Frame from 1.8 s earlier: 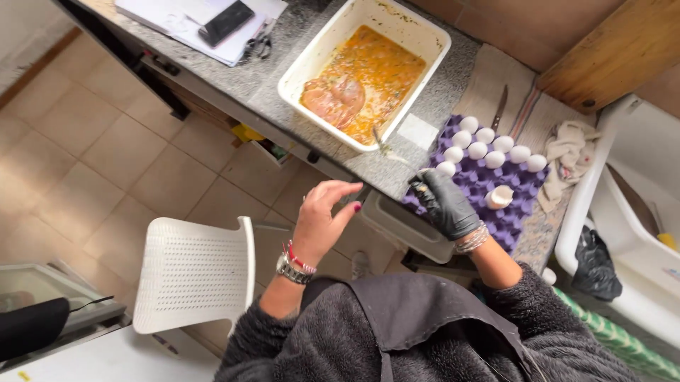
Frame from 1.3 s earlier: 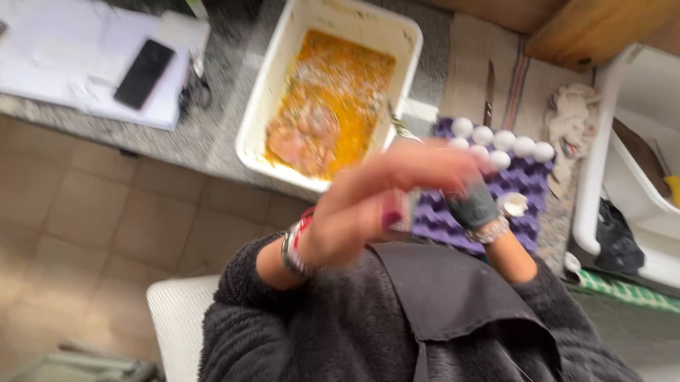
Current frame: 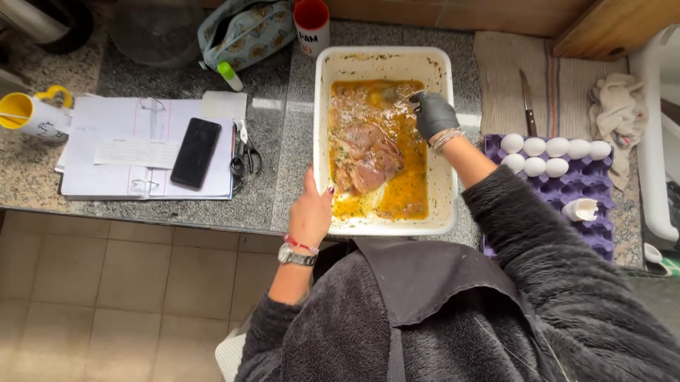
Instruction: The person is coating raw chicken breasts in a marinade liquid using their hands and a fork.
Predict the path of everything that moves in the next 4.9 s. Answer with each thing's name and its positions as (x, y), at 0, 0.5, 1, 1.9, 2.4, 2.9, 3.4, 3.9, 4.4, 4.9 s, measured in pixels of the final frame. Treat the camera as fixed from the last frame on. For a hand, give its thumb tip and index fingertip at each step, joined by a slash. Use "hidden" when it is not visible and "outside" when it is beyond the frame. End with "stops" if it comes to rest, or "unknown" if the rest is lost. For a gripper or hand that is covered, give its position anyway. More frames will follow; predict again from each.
metal fork: (405, 100) (389, 96) (402, 98) (417, 91) (417, 91) (468, 123) (472, 197) (453, 172) (504, 219) (504, 219)
white plastic marinade tub: (385, 140) (391, 133) (398, 118) (402, 120) (403, 122) (404, 121) (406, 146) stops
raw chicken breasts: (364, 156) (364, 156) (364, 156) (364, 156) (364, 156) (364, 156) (364, 156) (420, 158) (407, 156) (407, 156)
cracked eggshells: (580, 210) (580, 210) (580, 210) (580, 210) (580, 210) (580, 210) (580, 210) (580, 210) (580, 210) (603, 196)
left hand: (332, 189)/(312, 165) (328, 184)/(314, 162) (349, 173)/(332, 149) (363, 177)/(343, 152) (357, 176)/(340, 152) (348, 177)/(333, 161) (397, 216)/(379, 183) (439, 210)/(433, 177) (466, 197)/(477, 171) (598, 245)/(625, 234)
right hand: (417, 111)/(413, 101) (403, 106)/(394, 98) (411, 106)/(406, 100) (424, 108)/(420, 98) (432, 105)/(422, 97) (462, 129)/(473, 135) (481, 205)/(482, 201) (479, 182)/(476, 185) (566, 208)/(579, 198) (590, 201)/(624, 188)

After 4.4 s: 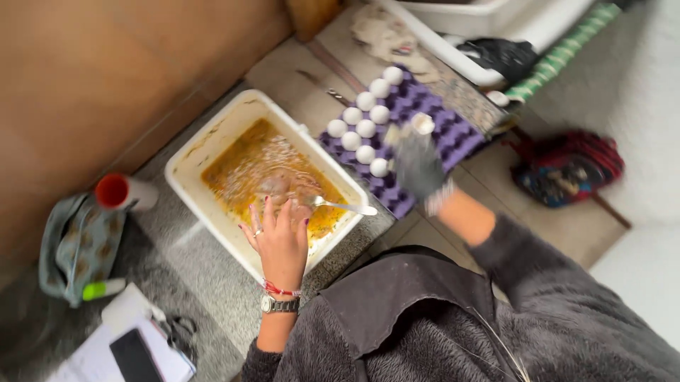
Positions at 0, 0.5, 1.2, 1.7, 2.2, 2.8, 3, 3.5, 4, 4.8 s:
purple tray of white eggs: (398, 138) (398, 138) (398, 138) (398, 138) (398, 138) (421, 141) (431, 142) (442, 190) (444, 377) outside
cracked eggshells: (423, 124) (421, 108) (676, 88) (603, 44) hidden hidden hidden hidden hidden hidden
left hand: (308, 222)/(292, 202) (402, 187)/(405, 167) (610, 130)/(613, 110) (612, 128)/(614, 111) (520, 153)/(501, 148) (397, 154)/(375, 170) (397, 157)/(379, 171) (427, 237)/(403, 244) outside outside
right hand: (391, 153)/(393, 139) (418, 119)/(426, 92) (662, 104)/(678, 72) (625, 48)/(638, 21) (577, 89)/(569, 75) (454, 112)/(444, 108) (456, 113)/(451, 104) (461, 138)/(448, 123) (440, 306)/(414, 295) outside

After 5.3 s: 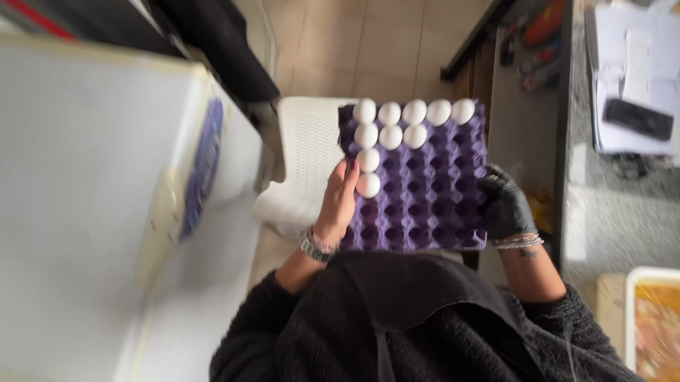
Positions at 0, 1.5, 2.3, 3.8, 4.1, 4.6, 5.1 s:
purple tray of white eggs: (412, 175) (454, 83) (525, 29) (536, 58) (524, 68) (533, 67) (538, 47)
left hand: (360, 153)/(359, 147) (413, 52)/(413, 61) (490, 22)/(481, 36) (475, 58)/(471, 68) (491, 60)/(482, 73) (475, 74)/(478, 73) (464, 43)/(470, 69)
right hand: (484, 178)/(481, 165) (487, 148)/(501, 140) (514, 121)/(524, 119) (480, 125)/(499, 116) (489, 143)/(504, 138) (484, 142)/(485, 143) (490, 118)/(504, 131)

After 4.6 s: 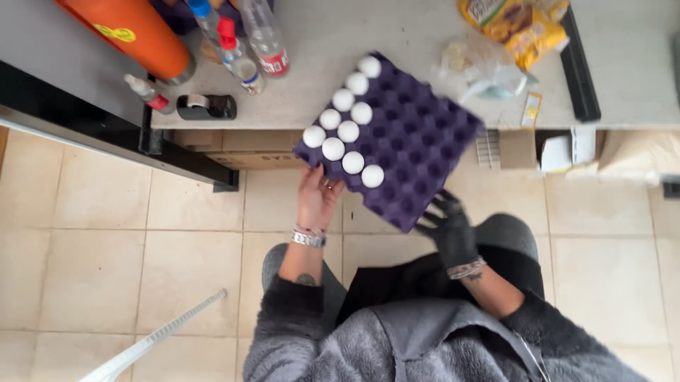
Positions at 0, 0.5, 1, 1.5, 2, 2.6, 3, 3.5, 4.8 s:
purple tray of white eggs: (388, 141) (364, 142) (364, 119) (368, 70) (372, 72) (371, 99) stops
clear plastic bag with food: (480, 67) (480, 67) (480, 67) (480, 67) (480, 67) (487, 61) (477, 218) (422, 206) (553, 364)
left hand: (317, 165)/(317, 160) (266, 178)/(310, 177) (324, 172)/(326, 163) (366, 125)/(376, 124) (368, 134)/(383, 127) (384, 147)/(388, 140) (493, 240)/(485, 204) (419, 190)/(413, 179) outside/(547, 380)
right hand: (446, 200)/(439, 187) (414, 184)/(438, 164) (449, 107)/(451, 88) (395, 144)/(406, 99) (438, 107)/(442, 92) (507, 87)/(518, 61) (502, 206)/(500, 182) (511, 147)/(515, 137) outside

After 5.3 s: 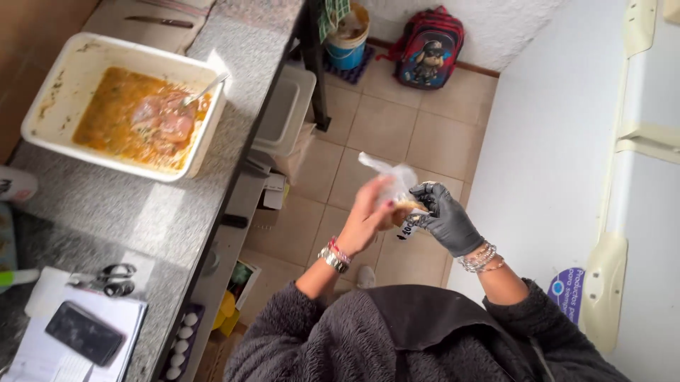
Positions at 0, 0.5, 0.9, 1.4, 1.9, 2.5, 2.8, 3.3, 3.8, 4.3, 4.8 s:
white plastic marinade tub: (125, 106) (125, 106) (125, 106) (125, 106) (125, 106) (125, 106) (125, 106) (125, 106) (125, 106) (125, 106) (152, 136)
clear plastic bag with food: (397, 193) outside outside outside outside hidden hidden hidden hidden hidden hidden
wooden-handled knife: (159, 21) (159, 21) (159, 21) (159, 21) (159, 21) (159, 21) (159, 21) (159, 21) (159, 21) (143, 2) outside
left hand: (395, 207)/(388, 180) (435, 46)/(433, 20) outside outside outside outside outside (352, 14)/(337, 18) (233, 62)/(203, 86) (123, 102)/(97, 135) (79, 97)/(65, 132)
right hand: (411, 214)/(420, 187) (433, 48)/(446, 12) outside outside outside outside outside outside (190, 20)/(178, 21) (160, 5)/outside outside

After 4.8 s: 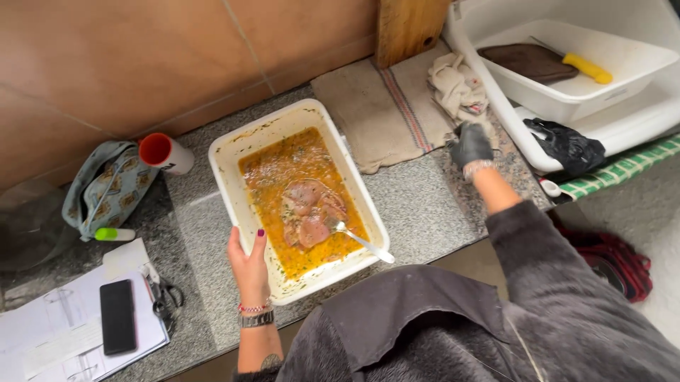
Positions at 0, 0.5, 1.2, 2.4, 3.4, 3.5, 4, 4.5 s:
white plastic marinade tub: (297, 199) (333, 175) (427, 141) (440, 144) (463, 149) stops
wooden-handled knife: (448, 123) (469, 126) hidden hidden hidden hidden hidden hidden
left hand: (263, 229)/(235, 227) (275, 211)/(279, 206) (409, 169)/(405, 161) (458, 176)/(430, 163) (463, 184)/(436, 167) stops
right hand: (443, 143)/(453, 135) (398, 160)/(395, 160) (502, 123)/(502, 130) (502, 131)/(487, 122) (505, 128)/(502, 122) (503, 131)/(500, 124) (482, 160)/(479, 132) (480, 161)/(477, 137)

